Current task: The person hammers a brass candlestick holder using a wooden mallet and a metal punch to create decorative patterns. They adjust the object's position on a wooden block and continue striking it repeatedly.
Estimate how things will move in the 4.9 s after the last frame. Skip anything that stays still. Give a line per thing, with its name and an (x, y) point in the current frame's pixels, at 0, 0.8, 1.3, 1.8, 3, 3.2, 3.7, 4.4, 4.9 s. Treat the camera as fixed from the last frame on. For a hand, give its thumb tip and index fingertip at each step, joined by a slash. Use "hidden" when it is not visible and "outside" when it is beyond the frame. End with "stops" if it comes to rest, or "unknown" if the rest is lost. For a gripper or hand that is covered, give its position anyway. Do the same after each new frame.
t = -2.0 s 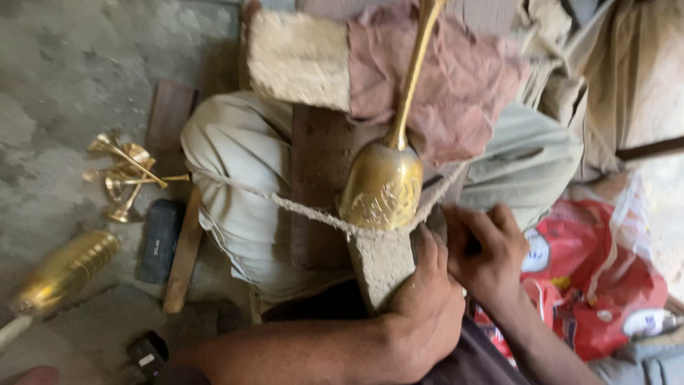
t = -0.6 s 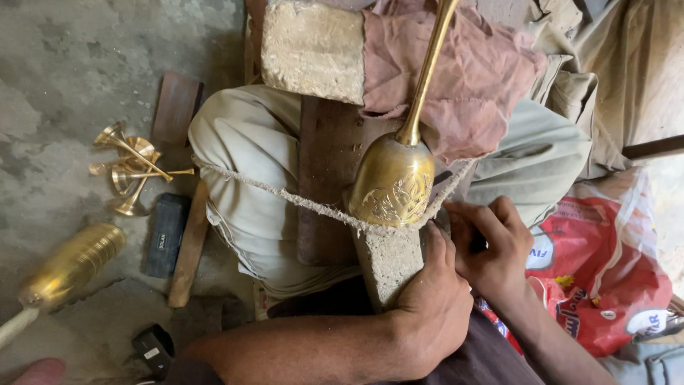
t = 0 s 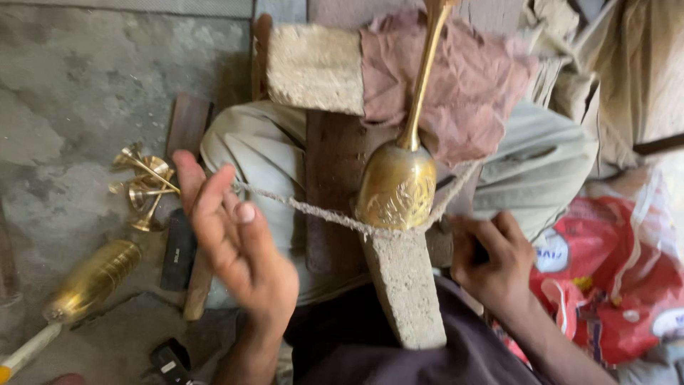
metal punch: hidden hidden hidden hidden hidden (449, 233) (450, 232) (451, 230) (471, 249)
left hand: (277, 206)/(263, 170) (311, 220)/(273, 186) (311, 218)/(279, 185) (309, 216)/(278, 185) (307, 217)/(281, 184) (306, 219)/(280, 185) (305, 220)/(279, 186) (305, 223)/(281, 188) (379, 284)/(367, 258)
right hand: (465, 236)/(457, 226) (462, 229)/(458, 219) (462, 228)/(455, 218) (462, 227)/(458, 220) (461, 232)/(457, 226) (462, 228)/(455, 219) (463, 225)/(457, 218) (468, 230)/(462, 222) (468, 270)/(463, 241)

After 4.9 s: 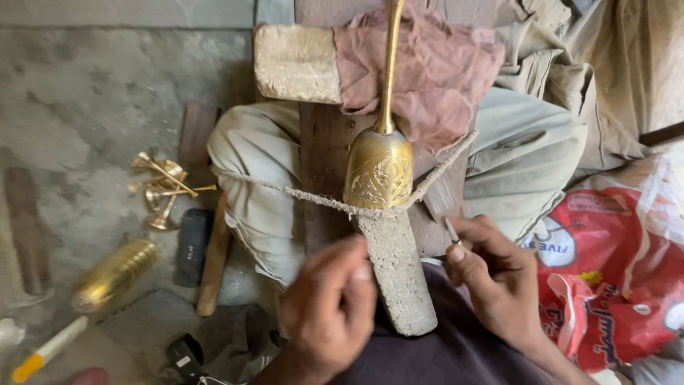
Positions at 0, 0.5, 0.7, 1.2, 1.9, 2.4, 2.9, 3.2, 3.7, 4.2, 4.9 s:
metal punch: (453, 233) (438, 256) (455, 267) (486, 281) (259, 207) (324, 103) (377, 95) (373, 102) (369, 109) (364, 116) (340, 115)
flat wooden mallet stick: hidden (520, 221) (520, 221) (520, 221) (461, 198) (665, 98) outside outside (483, 10) (467, 17) (436, 7)
left hand: (363, 257)/(351, 233) (461, 272)/(463, 248) (471, 283)/(474, 263) (482, 324)/(476, 283) (251, 200)/(249, 186) (363, 140)/(338, 112) (389, 144)/(373, 105) (385, 147)/(369, 109) (384, 152)/(368, 107) (376, 150)/(361, 110) (364, 143)/(354, 117)
right hand: (450, 253)/(446, 226) (443, 272)/(439, 247) (449, 277)/(444, 252) (486, 282)/(508, 243) (452, 219)/(469, 182) (591, 184)/(623, 148) (600, 76)/outside (621, 58)/outside (651, 43)/outside (663, 17)/outside (666, 21)/outside

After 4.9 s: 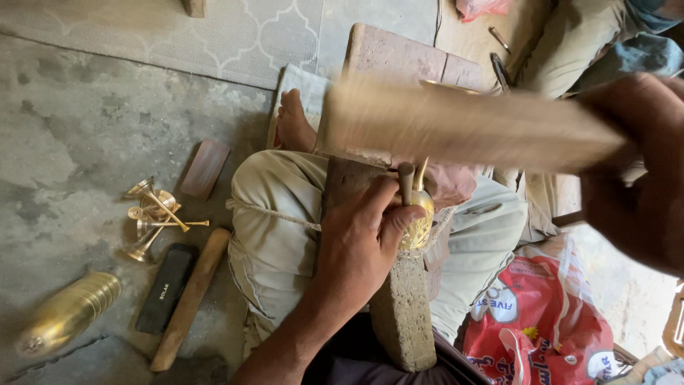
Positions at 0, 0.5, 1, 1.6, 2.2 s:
metal punch: (406, 186) (401, 189) (403, 197) (397, 198) (394, 209)
flat wooden mallet stick: (476, 128) (459, 116) (466, 153) (462, 110) (454, 161)
left hand: (426, 208)/(414, 189) (425, 212)/(408, 196) (423, 219)/(404, 205) (418, 217)/(399, 213) (417, 220)/(398, 217)
right hand: (603, 162)/(582, 118) (589, 159)/(567, 113) (591, 159)/(559, 115) (582, 160)/(567, 117) (576, 169)/(563, 124)

